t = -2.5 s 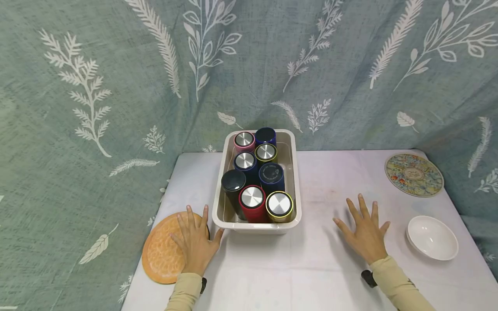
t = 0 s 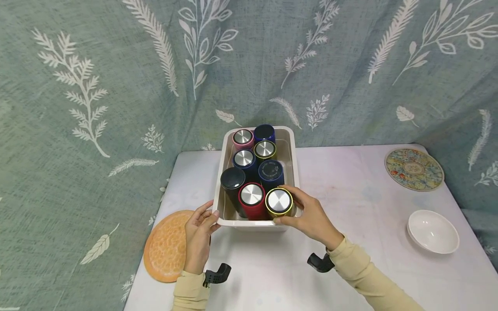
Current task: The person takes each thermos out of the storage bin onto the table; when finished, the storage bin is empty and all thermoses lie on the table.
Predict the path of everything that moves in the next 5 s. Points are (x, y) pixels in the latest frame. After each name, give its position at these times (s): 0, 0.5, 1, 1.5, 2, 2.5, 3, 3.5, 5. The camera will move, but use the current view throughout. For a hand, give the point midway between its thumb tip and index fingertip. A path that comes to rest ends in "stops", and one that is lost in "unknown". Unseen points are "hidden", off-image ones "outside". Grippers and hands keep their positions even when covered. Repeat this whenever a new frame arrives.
gold thermos with silver top: (279, 204) (279, 204) (279, 204) (279, 203) (279, 204) (280, 204) (280, 201) (284, 198) (336, 172)
right hand: (266, 203) (266, 204) (266, 203) (266, 203) (266, 203) (267, 203) (268, 200) (271, 197) (338, 158)

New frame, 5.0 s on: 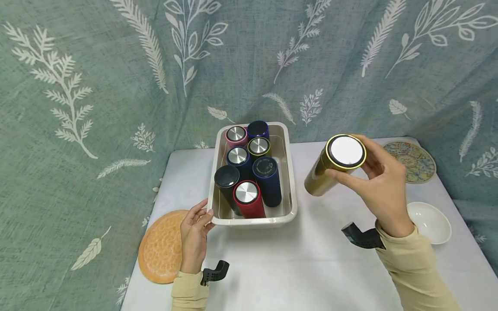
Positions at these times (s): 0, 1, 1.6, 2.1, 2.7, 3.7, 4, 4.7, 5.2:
gold thermos with silver top: (331, 168) (341, 157) (346, 151) (350, 146) stops
right hand: (332, 154) (338, 140) (344, 134) (349, 127) (349, 127) (353, 126) (349, 120) (289, 151) (268, 168)

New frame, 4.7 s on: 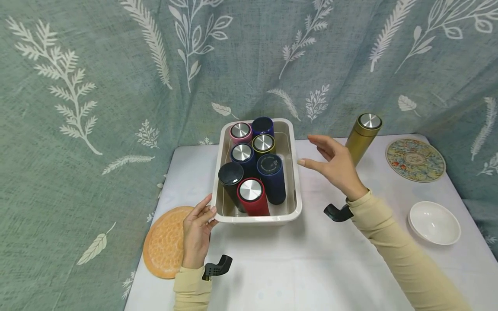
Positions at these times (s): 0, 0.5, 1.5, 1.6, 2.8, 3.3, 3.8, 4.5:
navy thermos with dark top: (272, 179) (272, 179) (272, 179) (272, 179) (278, 180) (278, 181) (283, 168) (307, 147)
right hand: (294, 149) (273, 166) (258, 169) (258, 170) (263, 172) (266, 168) (274, 155) (302, 133)

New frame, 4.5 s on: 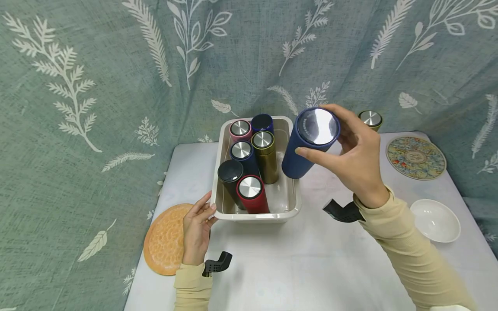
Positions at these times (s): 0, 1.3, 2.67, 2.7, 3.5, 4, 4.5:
navy thermos with dark top: (307, 145) (327, 151) (330, 142) stops
right hand: (301, 131) (315, 132) (321, 124) stops

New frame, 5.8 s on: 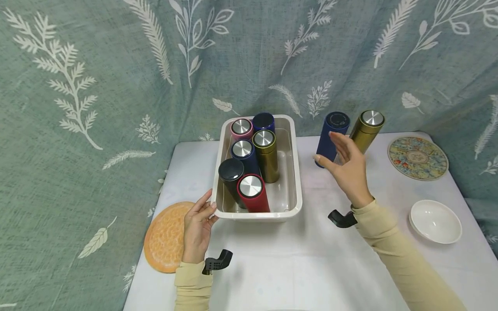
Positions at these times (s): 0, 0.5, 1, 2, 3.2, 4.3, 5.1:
red thermos with silver top: (254, 194) (254, 194) (254, 194) (252, 193) (259, 194) (287, 171) (316, 152)
right hand: (313, 145) (275, 172) (252, 184) (238, 192) (245, 194) (276, 165) (311, 141)

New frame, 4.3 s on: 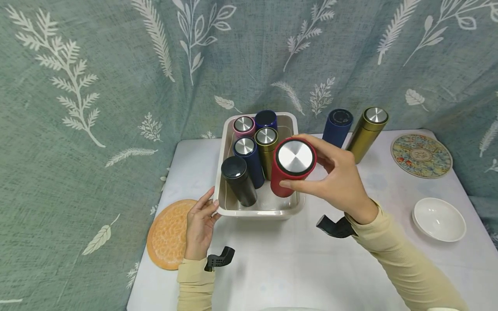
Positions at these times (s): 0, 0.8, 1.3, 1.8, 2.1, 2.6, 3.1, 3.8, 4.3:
red thermos with silver top: (290, 168) (318, 150) (330, 145) (321, 154) (319, 156) (311, 149) (310, 144) stops
right hand: (279, 163) (314, 138) (320, 131) (310, 135) (310, 136) (301, 135) (298, 131) (297, 123) (298, 122)

